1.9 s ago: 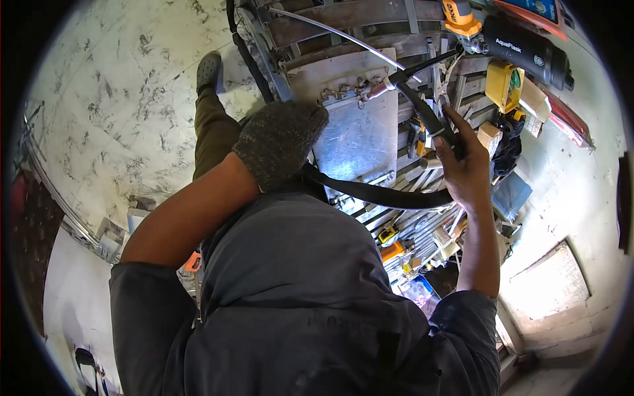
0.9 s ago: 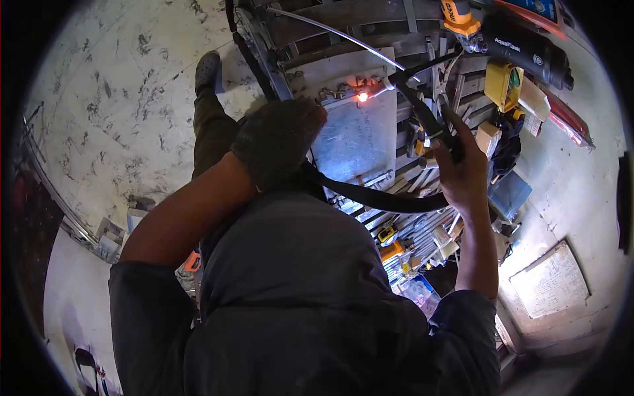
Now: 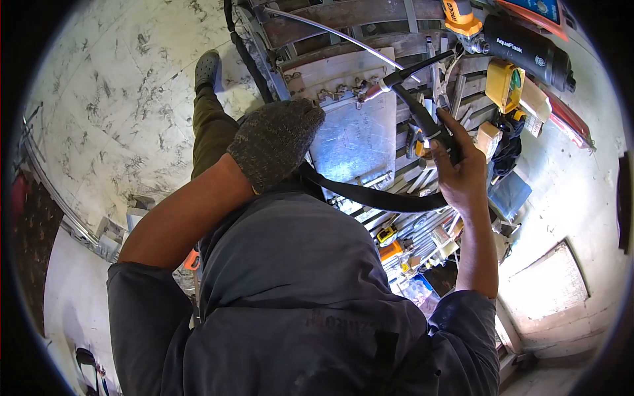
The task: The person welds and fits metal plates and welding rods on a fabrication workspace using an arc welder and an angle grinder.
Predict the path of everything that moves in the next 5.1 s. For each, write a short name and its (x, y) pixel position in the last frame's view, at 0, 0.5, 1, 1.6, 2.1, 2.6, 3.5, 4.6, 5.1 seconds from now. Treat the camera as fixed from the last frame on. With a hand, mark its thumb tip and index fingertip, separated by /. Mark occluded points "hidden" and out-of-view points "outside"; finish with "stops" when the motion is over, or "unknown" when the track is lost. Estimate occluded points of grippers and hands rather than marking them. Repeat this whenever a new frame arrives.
black TIG welding torch: (418, 109) (424, 106) (420, 106) (420, 107) (421, 107) (422, 107) (384, 271) (398, 232) (396, 236)
left hand: (304, 136)/(317, 112) (309, 143)/(316, 113) (309, 134)/(319, 111) (310, 133)/(322, 111) (316, 129)/(311, 120) (306, 140)/(320, 107) (393, 32)/(400, 32) (239, 60)/(247, 34) (274, 113)/(283, 92)
right hand: (433, 144)/(438, 114) (437, 142)/(452, 111) (436, 141)/(443, 109) (436, 139)/(443, 108) (439, 143)/(444, 115) (437, 140)/(447, 109) (352, 280)/(381, 281) (389, 227)/(402, 234) (376, 231)/(394, 237)

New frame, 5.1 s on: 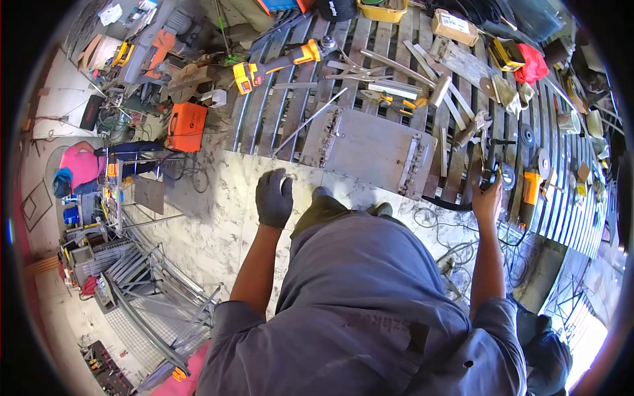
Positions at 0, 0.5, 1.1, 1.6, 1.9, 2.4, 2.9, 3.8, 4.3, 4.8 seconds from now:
long steel rod: (308, 121) (308, 121) (317, 124) (329, 113) (366, 133) (400, 265) (397, 293) (447, 262) (387, 135) (380, 136)
thin filler wire: hidden hidden (308, 96) (308, 96) (308, 96) (308, 96) (329, 107) hidden hidden (334, 96)
left hand: (288, 178)/(283, 171) (280, 91)/(280, 78) (296, 120)/(292, 116) (294, 128)/(294, 119) (307, 142)/(311, 132) (290, 85)/(292, 84) (319, 125)/(315, 125) (308, 148)/(315, 118) stops
right hand: (476, 182)/(500, 170) (461, 208)/(490, 204) (366, 194)/(382, 185) (311, 144)/(319, 142) (346, 123)/(339, 130) (391, 257)/(384, 259) (386, 292)/(381, 292) (441, 269)/(441, 268) (383, 133)/(381, 128) (374, 138)/(371, 125)

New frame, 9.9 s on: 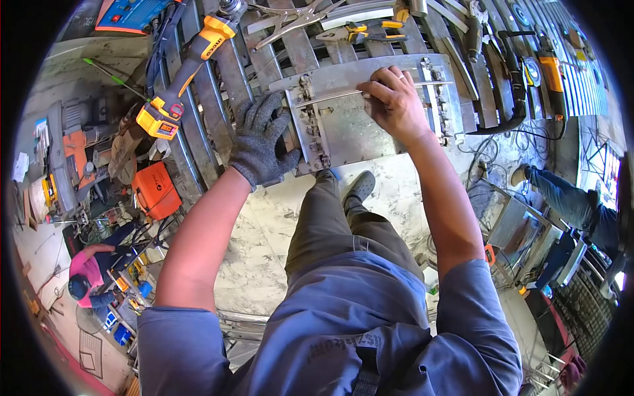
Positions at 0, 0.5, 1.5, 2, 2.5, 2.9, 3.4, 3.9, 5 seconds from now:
long steel rod: (374, 89) (375, 89) (362, 90) (365, 91) (371, 89) (390, 80) (380, 109) (376, 111) (373, 109)
right hand: (373, 100)/(362, 88) (369, 99)/(361, 88) (355, 100)/(351, 82) (355, 97)/(354, 87) (359, 100)/(353, 89) (371, 85)/(369, 81) (371, 114)/(371, 111) (362, 122)/(361, 111) (365, 114)/(358, 107)

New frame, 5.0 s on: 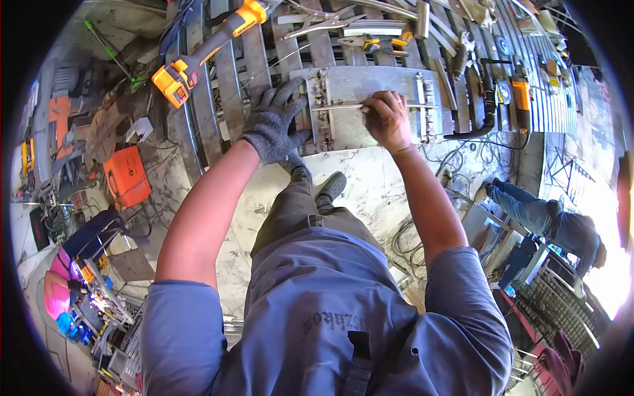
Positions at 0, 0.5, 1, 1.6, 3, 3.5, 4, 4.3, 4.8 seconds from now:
long steel rod: (376, 106) (375, 105) (383, 121) (378, 123) (376, 120) (376, 121) (388, 121) stops
right hand: (369, 109)/(366, 103) (365, 110)/(364, 102) (372, 126)/(371, 120) (369, 130)/(365, 120) (371, 127)/(369, 117) (369, 126)/(368, 115) (368, 128)/(374, 113) (370, 129)/(374, 119) (377, 128)/(372, 118)

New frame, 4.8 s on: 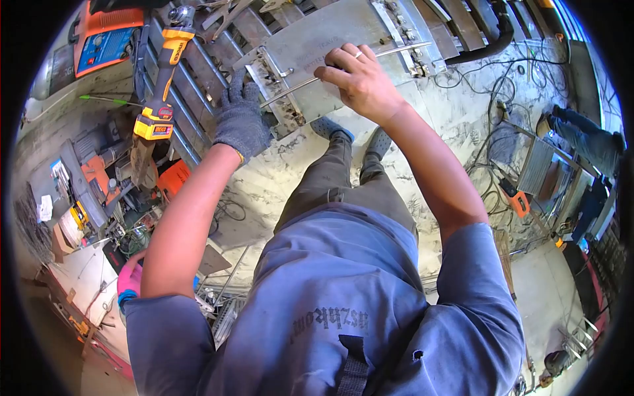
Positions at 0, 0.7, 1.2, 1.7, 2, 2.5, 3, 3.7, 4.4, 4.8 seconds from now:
long steel rod: (343, 68) (357, 85) (356, 85) (351, 87) (352, 86) (349, 87) (339, 91) (364, 91) (427, 218) (442, 151)
short flat metal bar: (262, 94) (262, 94) (262, 94) (262, 94) (262, 94) (262, 94) (262, 94) (262, 94) (261, 98) (249, 83)
left hand: (262, 120)/(251, 85) (268, 116)/(250, 82) (267, 117)/(251, 83) (268, 117)/(251, 83) (269, 117)/(253, 83) (266, 117)/(252, 81) (269, 118)/(249, 88) (258, 118)/(265, 87) (274, 90)/(261, 88) (249, 85)/(248, 80)
right hand: (338, 82)/(319, 74) (356, 97)/(338, 91) (352, 98)/(335, 91) (350, 100)/(331, 94) (352, 99)/(329, 92) (349, 101)/(333, 95) (356, 125)/(345, 102) (343, 97)/(352, 95) (412, 221)/(426, 226) (427, 153)/(437, 167)

